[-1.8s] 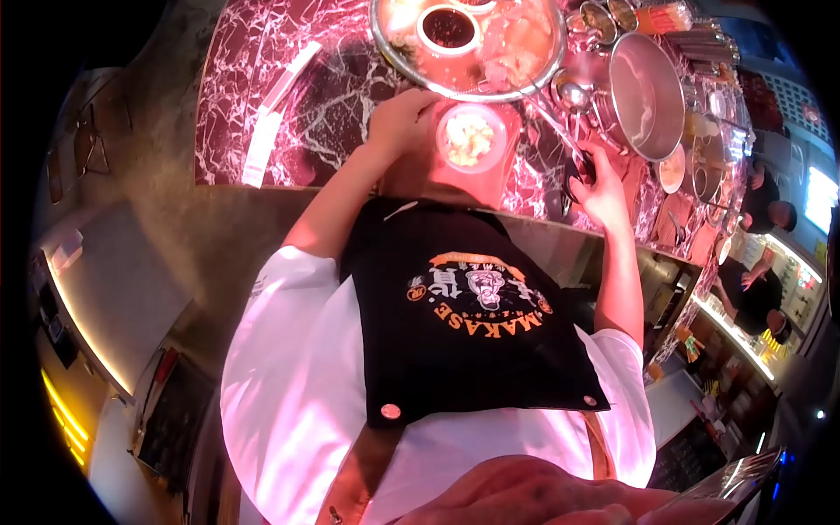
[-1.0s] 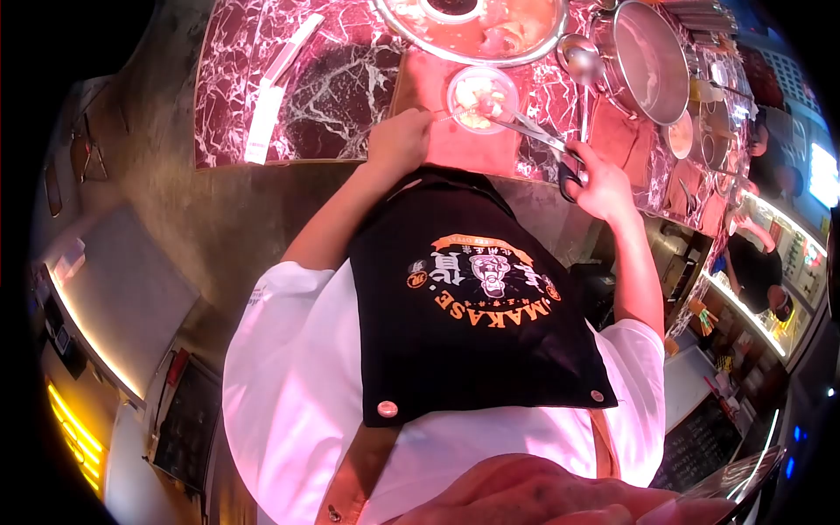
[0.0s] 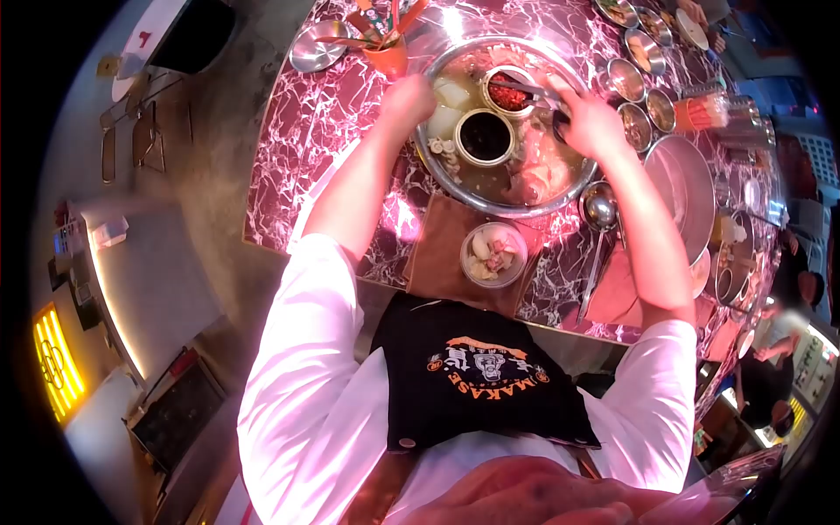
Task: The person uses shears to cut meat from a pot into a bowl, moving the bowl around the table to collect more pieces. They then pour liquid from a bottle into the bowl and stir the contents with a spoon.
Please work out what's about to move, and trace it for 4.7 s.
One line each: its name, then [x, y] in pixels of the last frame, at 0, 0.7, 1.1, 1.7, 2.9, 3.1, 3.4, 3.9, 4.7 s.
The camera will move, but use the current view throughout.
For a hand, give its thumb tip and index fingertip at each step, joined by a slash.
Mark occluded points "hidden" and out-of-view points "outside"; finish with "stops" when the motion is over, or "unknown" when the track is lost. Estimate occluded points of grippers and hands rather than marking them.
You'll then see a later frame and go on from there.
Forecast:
black-handled kitchen shears: [541, 94] [508, 65] [513, 64] [515, 74] [526, 289] [534, 278] [591, 246] [560, 277] [589, 156]
thin metal meat fork: [434, 160] [441, 78] [444, 85] hidden [461, 268] [443, 262] [444, 255] [457, 260] [475, 208]
left hand: [424, 94]/[424, 92] [431, 93]/[434, 89] [440, 102]/[440, 96] [450, 89]/[452, 86] [436, 273]/[442, 267] [416, 272]/[419, 265] [414, 267]/[419, 259] [432, 263]/[435, 259] [457, 218]/[455, 213]
right hand: [569, 124]/[562, 92] [538, 85]/[524, 60] [536, 82]/[528, 62] [534, 98]/[532, 71] [559, 327]/[556, 297] [555, 314]/[555, 285] [611, 292]/[608, 257] [584, 314]/[577, 282] [592, 157]/[588, 154]

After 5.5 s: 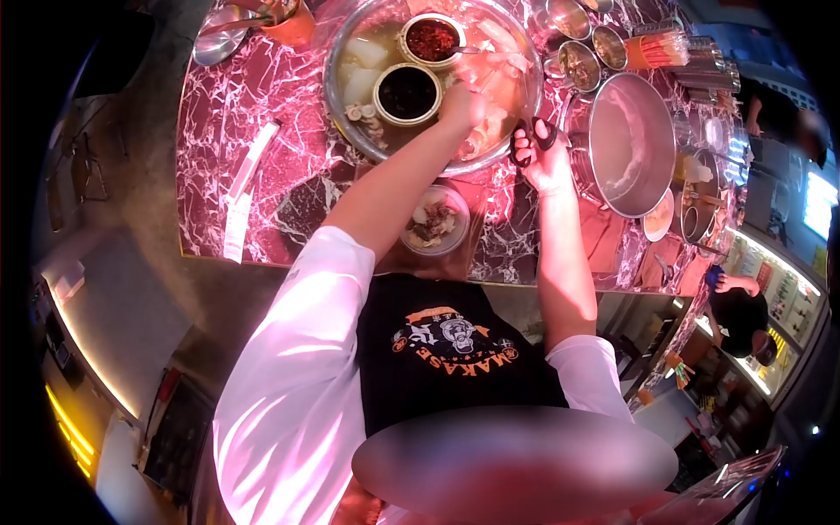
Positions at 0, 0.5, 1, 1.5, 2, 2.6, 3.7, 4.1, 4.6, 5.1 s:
black-handled kitchen shears: [532, 127] [555, 131] [546, 103] [491, 238] [468, 264] [479, 251] [539, 126] [522, 46] [508, 43] [500, 46]
thin metal meat fork: [483, 81] [480, 78] [475, 61] [417, 223] [391, 250] [403, 242] [426, 59] [434, 15] stops
left hand: [479, 97]/[481, 95] [470, 96]/[471, 91] [468, 69]/[471, 63] [396, 244]/[401, 228] [373, 260]/[374, 254] [379, 255]/[384, 246] [442, 19]/[445, 15] [430, 18]/[430, 16] [425, 22]/[428, 19] [419, 24]/[422, 21]
right hand: [541, 120]/[526, 121] [553, 158]/[559, 143] [555, 143]/[562, 119] [513, 285]/[518, 248] [495, 305]/[492, 272] [501, 287]/[500, 256] [540, 168]/[548, 142] [526, 81]/[542, 59] [518, 73]/[523, 53] [506, 78]/[514, 54]

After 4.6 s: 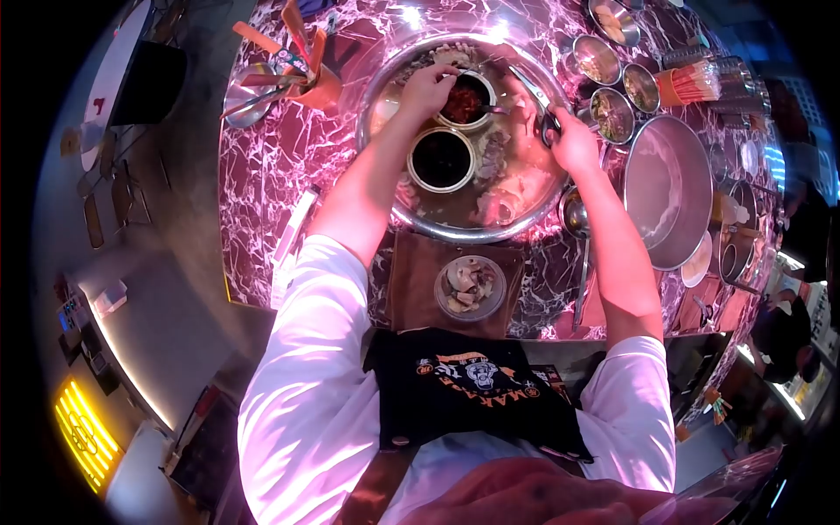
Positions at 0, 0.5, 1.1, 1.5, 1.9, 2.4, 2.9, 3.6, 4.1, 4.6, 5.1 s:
black-handled kitchen shears: [538, 98] [530, 104] [520, 330] [506, 331] [540, 325] [547, 252] [545, 254] [540, 243] [536, 335] [515, 340] [516, 343]
thin metal meat fork: [462, 71] [460, 72] [438, 298] [438, 329] [402, 301] [485, 231] [490, 218] [482, 215] [459, 294] [439, 319] [443, 314]
left hand: [453, 79]/[455, 74] [445, 85]/[449, 80] [416, 306]/[422, 299] [416, 339]/[419, 328] [379, 320]/[383, 309] [463, 236]/[462, 231] [473, 227]/[475, 226] [466, 230]/[470, 228] [439, 305]/[444, 295] [423, 329]/[427, 318] [426, 325]/[431, 315]
right hand: [550, 132]/[554, 108] [538, 139]/[545, 112] [545, 367]/[542, 342] [525, 367]/[527, 339] [555, 366]/[560, 338] [566, 290]/[566, 262] [550, 299]/[567, 270] [555, 281]/[558, 255] [546, 372]/[557, 342] [529, 374]/[532, 347] [533, 381]/[538, 353]

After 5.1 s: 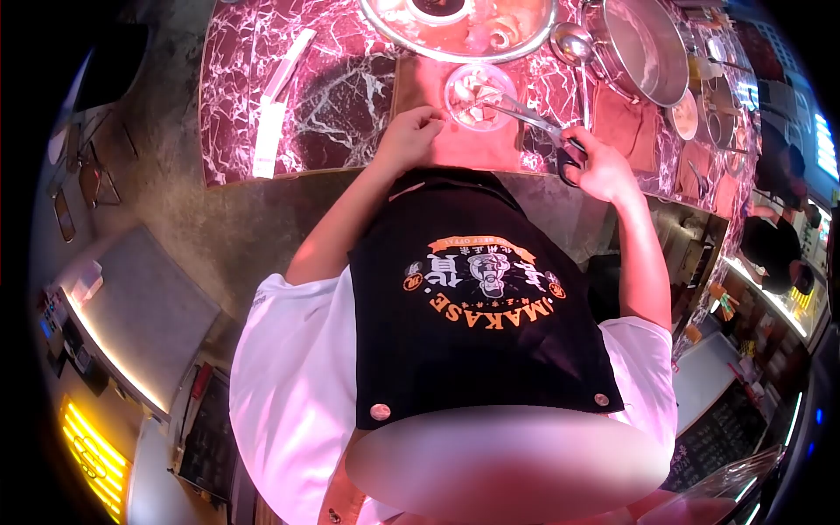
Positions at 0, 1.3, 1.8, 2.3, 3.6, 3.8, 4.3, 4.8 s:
black-handled kitchen shears: [543, 126] [531, 107] [520, 54] [549, 31] [559, 41] [557, 54] [523, 42] [534, 48]
thin metal meat fork: [458, 112] [433, 87] [445, 36] [455, 26] [462, 32] [452, 31] [455, 31] [427, 48]
left hand: [440, 124]/[443, 120] [409, 95]/[411, 92] [422, 47]/[424, 46] [439, 40]/[439, 38] [444, 44]/[446, 41] [436, 43]/[439, 44] [438, 41]/[440, 39] [407, 58]/[409, 57]
right hand: [572, 169]/[569, 137] [572, 139]/[557, 106] [540, 82]/[537, 58] [566, 63]/[563, 47] [583, 79]/[583, 54] [579, 91]/[579, 66] [545, 69]/[539, 43] [551, 67]/[541, 39]

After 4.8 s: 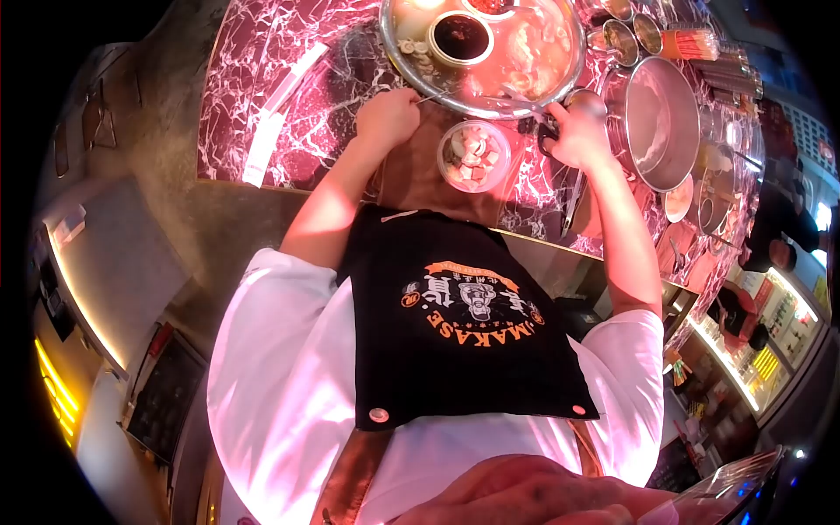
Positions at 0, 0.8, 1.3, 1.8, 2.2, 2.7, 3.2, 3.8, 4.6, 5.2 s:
black-handled kitchen shears: [542, 118] [517, 114] [528, 122] [528, 129] [541, 156] [524, 201] [501, 214] [527, 203] [496, 116] [461, 107]
thin metal meat fork: [434, 96] [455, 101] [456, 96] [461, 98] [455, 126] [435, 178] [440, 177] [378, 125] [408, 99] [410, 97]
left hand: [411, 104]/[414, 99] [437, 112]/[442, 106] [438, 108]/[444, 104] [444, 106]/[450, 101] [437, 138]/[443, 129] [412, 188]/[415, 183] [418, 194]/[427, 186] [357, 139]/[363, 132] [389, 110]/[392, 105] [394, 112]/[397, 106]
right hand: [553, 143]/[552, 111] [528, 153]/[537, 121] [544, 164]/[542, 135] [544, 165]/[542, 139] [552, 208]/[560, 171] [547, 245]/[542, 212] [505, 240]/[506, 217] [547, 243]/[540, 218] [514, 144]/[507, 114] [479, 134]/[483, 101]

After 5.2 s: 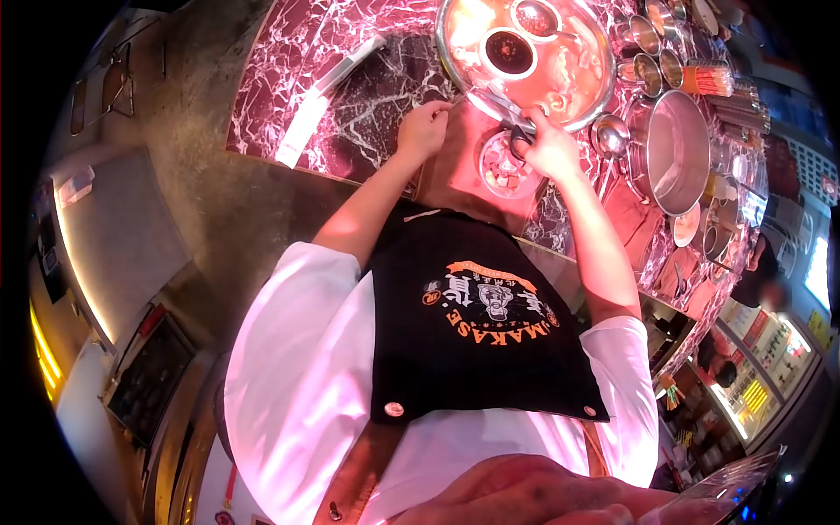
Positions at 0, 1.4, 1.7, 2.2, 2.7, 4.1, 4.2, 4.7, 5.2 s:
black-handled kitchen shears: [508, 117] [552, 202] [558, 199] [533, 108] [549, 120] [545, 183] [548, 190] [549, 186] [560, 200]
thin metal meat fork: [459, 101] [489, 173] [453, 160] [465, 127] [474, 101] [464, 155] [464, 152] [463, 140] [473, 135]
left hand: [443, 112]/[445, 108] [464, 186]/[474, 175] [428, 168]/[435, 159] [476, 79]/[472, 77] [451, 107]/[456, 103] [434, 170]/[438, 161] [429, 169]/[433, 161] [431, 162]/[435, 155] [449, 156]/[454, 143]
right hand: [522, 143]/[529, 114] [568, 239]/[569, 212] [584, 232]/[577, 205] [554, 121]/[545, 107] [574, 159]/[564, 127] [574, 219]/[563, 189] [582, 224]/[566, 195] [570, 211]/[565, 187] [578, 244]/[581, 213]

